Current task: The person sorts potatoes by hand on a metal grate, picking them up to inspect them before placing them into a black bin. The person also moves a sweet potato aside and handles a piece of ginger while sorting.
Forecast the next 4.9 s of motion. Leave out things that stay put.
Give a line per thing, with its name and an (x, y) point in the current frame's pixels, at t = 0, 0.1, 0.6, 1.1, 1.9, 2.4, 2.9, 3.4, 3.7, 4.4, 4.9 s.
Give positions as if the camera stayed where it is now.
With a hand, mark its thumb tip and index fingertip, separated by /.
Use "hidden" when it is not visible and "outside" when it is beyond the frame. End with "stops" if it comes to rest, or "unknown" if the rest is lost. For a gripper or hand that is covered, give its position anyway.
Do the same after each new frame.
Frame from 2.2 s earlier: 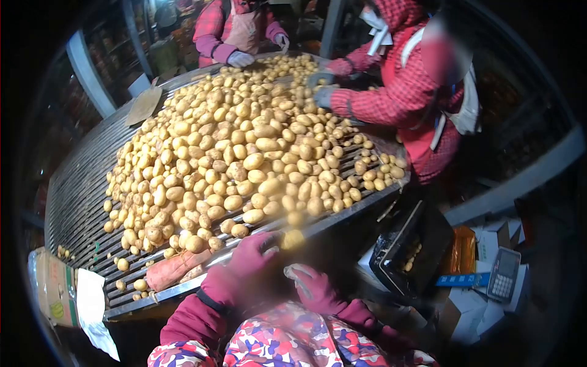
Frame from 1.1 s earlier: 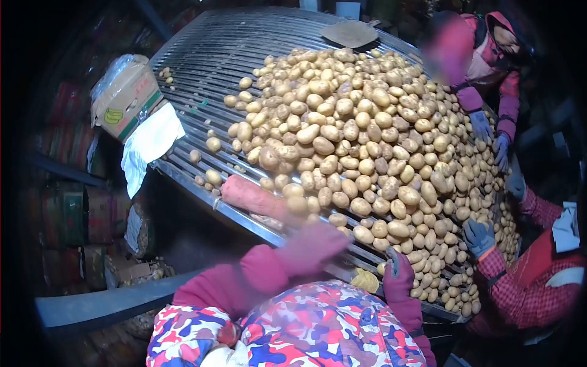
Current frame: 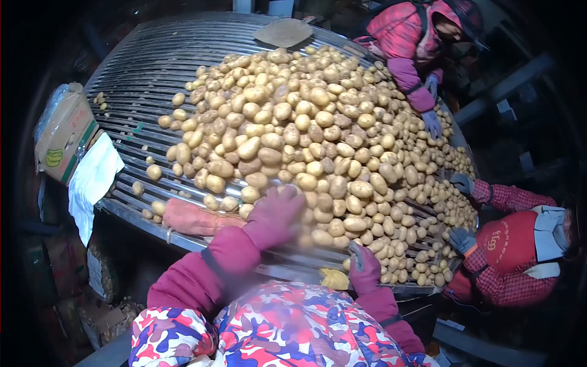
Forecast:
small oval tan potato: hidden hidden hidden hidden (381, 229) (356, 232) (355, 237) (358, 231) (355, 232) (349, 236) (352, 230)
left hand: (297, 231)/(301, 198) (307, 243)/(316, 211) (378, 250)/(387, 239) (376, 230)/(381, 231) (383, 215)/(391, 213) (357, 209)/(370, 219) (360, 211)/(370, 224) (359, 206)/(367, 220) (353, 210)/(365, 219) (359, 215)/(359, 206) (363, 209)/(373, 211)
right hand: (353, 256)/(353, 245) (352, 257)/(352, 244) (345, 256)/(346, 245) (401, 179)/(407, 163) (388, 226)/(383, 204) (391, 171)/(398, 158) (409, 218)/(412, 208) (401, 164)/(405, 151) (403, 166)/(412, 160) (393, 209)/(389, 193) (428, 180)/(430, 176)

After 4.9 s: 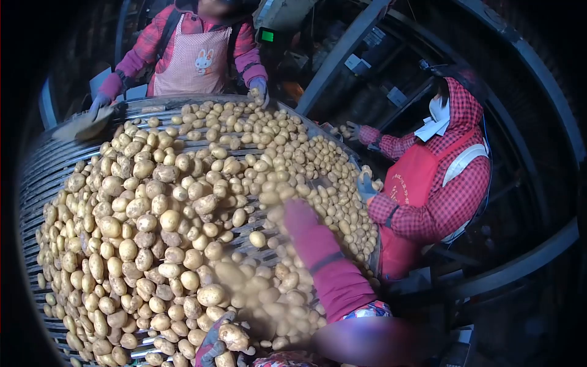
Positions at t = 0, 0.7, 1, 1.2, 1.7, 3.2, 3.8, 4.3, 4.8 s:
small oval tan potato: (225, 359) (225, 363) (225, 365) (228, 364) (233, 361) (247, 357) (260, 362) (315, 364) (361, 360)
large blemished potato: (234, 337) (232, 340) (233, 340) (236, 339) (241, 336) (261, 337) (274, 344) (327, 348) (372, 345)
rough yellow-brown potato: hidden hidden hidden hidden hidden (377, 324) (384, 364) hidden hidden
left hand: (218, 336)/(236, 315) (213, 343)/(231, 317) (213, 344)/(231, 316) (217, 341)/(234, 318) (225, 335)/(244, 318) (257, 338)/(263, 319) (280, 344)/(281, 328) (322, 359)/(324, 338) (353, 363)/(357, 347)
right hand: (289, 210)/(290, 203) (284, 210)/(288, 203) (291, 224)/(291, 207) (316, 253)/(315, 229) (300, 281)/(302, 263) (390, 319)/(380, 300) (396, 361)/(389, 358) (373, 344)/(369, 342) (351, 357)/(342, 354)

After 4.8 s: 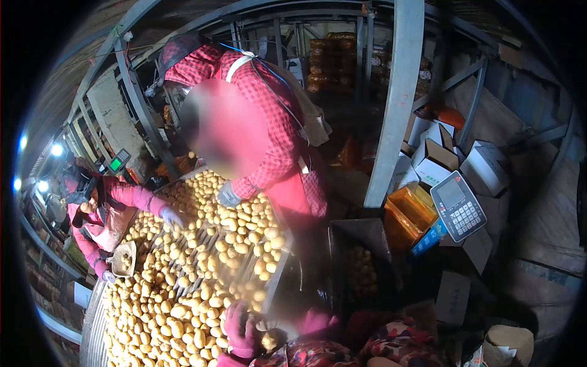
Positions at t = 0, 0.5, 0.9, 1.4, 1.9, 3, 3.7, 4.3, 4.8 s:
small oval tan potato: (281, 307) (319, 276) hidden hidden hidden hidden hidden hidden hidden
large blemished potato: (280, 289) (317, 257) hidden hidden hidden hidden hidden hidden hidden
smooth round yellow potato: hidden hidden hidden hidden hidden hidden hidden (191, 354) (194, 340)
speckled oval potato: hidden hidden hidden hidden hidden hidden hidden (193, 306) (204, 327)
left hand: (251, 317)/(244, 302) (241, 316)/(236, 302) (226, 333)/(217, 319) (217, 326)/(204, 310) (218, 331)/(207, 311) (190, 320)/(185, 310) (214, 332)/(204, 321) (179, 357)/(183, 346) (197, 351)/(191, 338)
right hand: (259, 311)/(250, 313) (322, 257)/(316, 259) (339, 240)/(334, 239) (260, 288)/(255, 275) (258, 282)/(257, 273) (259, 283)/(255, 269) (215, 301)/(200, 293) (193, 308)/(191, 303) (199, 321)/(194, 326)

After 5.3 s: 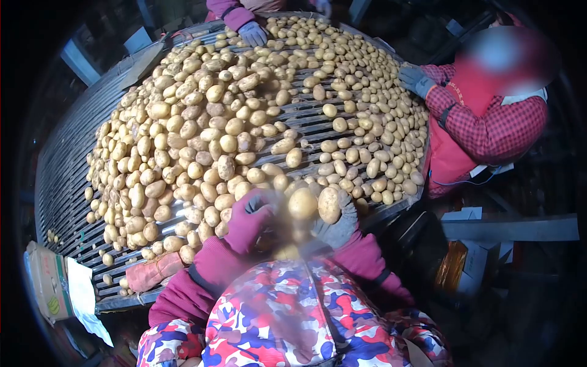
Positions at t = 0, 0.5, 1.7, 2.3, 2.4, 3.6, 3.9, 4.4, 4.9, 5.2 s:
smooth round yellow potato: (303, 204) (333, 212) (398, 278) hidden hidden hidden hidden hidden hidden hidden
speckled oval potato: (329, 206) (358, 216) (408, 289) hidden hidden hidden hidden hidden hidden hidden
left hand: (276, 209)/(281, 198) (294, 250)/(306, 232) (331, 253)/(345, 243) (335, 252)/(351, 246) (328, 253)/(346, 245) (252, 248)/(255, 226) (230, 221)/(231, 201) (231, 174)/(223, 147) (232, 173)/(228, 148) (236, 175)/(234, 150)
right hand: (347, 188)/(314, 180) (380, 206)/(346, 190) (412, 283)/(410, 263) (471, 281)/(466, 275) (448, 253)/(444, 246) (293, 180)/(288, 163) (306, 146)/(312, 126) (243, 153)/(232, 130) (308, 125)/(301, 114) (274, 87)/(273, 72)

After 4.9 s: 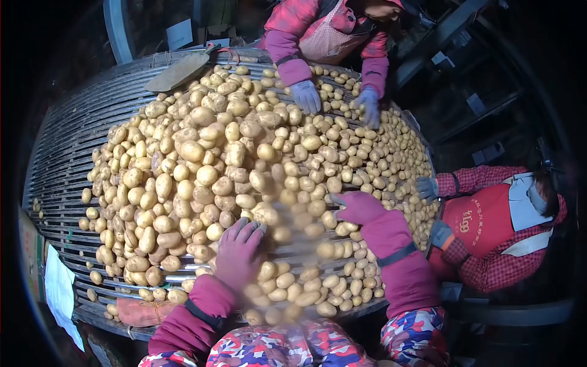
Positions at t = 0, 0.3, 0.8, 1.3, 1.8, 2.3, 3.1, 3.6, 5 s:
handful of small scarred potatoes: hidden hidden hidden hidden hidden hidden (262, 296) (270, 297) (271, 308)
left hand: (260, 252)/(262, 226) (263, 253)/(267, 229) (261, 252)/(264, 230) (261, 251)/(264, 229) (259, 251)/(265, 229) (258, 250)/(266, 231) (249, 280)/(280, 274) (262, 283)/(288, 280) (285, 312)/(287, 283)
right hand: (339, 214)/(333, 198) (317, 163)/(319, 145) (312, 189)/(318, 183) (335, 214)/(335, 201) (325, 180)/(326, 165) (323, 229)/(322, 215) (286, 275)/(281, 257) (298, 226)/(292, 209) (284, 310)/(284, 279)

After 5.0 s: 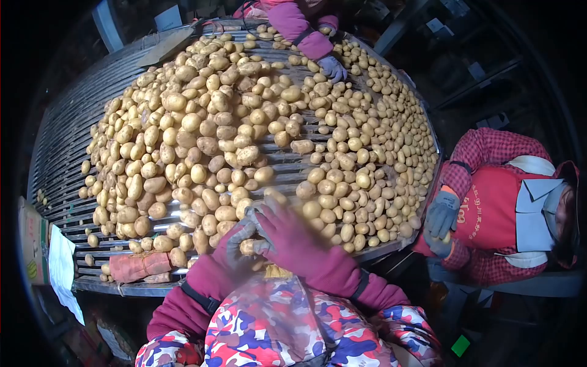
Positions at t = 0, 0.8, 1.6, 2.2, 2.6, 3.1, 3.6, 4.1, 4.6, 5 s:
handful of small scarred potatoes: (249, 247) (205, 215) (206, 210) (209, 210) (210, 211) (213, 213) (213, 214) (212, 214) (210, 215) (201, 206)
small yellow potato: hidden hidden hidden hidden hidden hidden hidden hidden (249, 244) (354, 283)
left hand: (264, 252)/(264, 218) (192, 205)/(211, 193) (193, 199)/(215, 190) (197, 198)/(218, 188) (199, 202)/(218, 191) (203, 202)/(222, 194) (205, 209)/(224, 195) (201, 201)/(223, 193) (201, 200)/(225, 191) (193, 188)/(215, 179)
right hand: (259, 246)/(258, 211) (304, 181)/(304, 170) (247, 170)/(234, 155) (260, 247)/(252, 233) (306, 211)/(307, 193) (313, 236)/(321, 220) (294, 194)/(302, 190) (292, 207)/(293, 192) (257, 250)/(246, 228) (352, 291)/(366, 272)

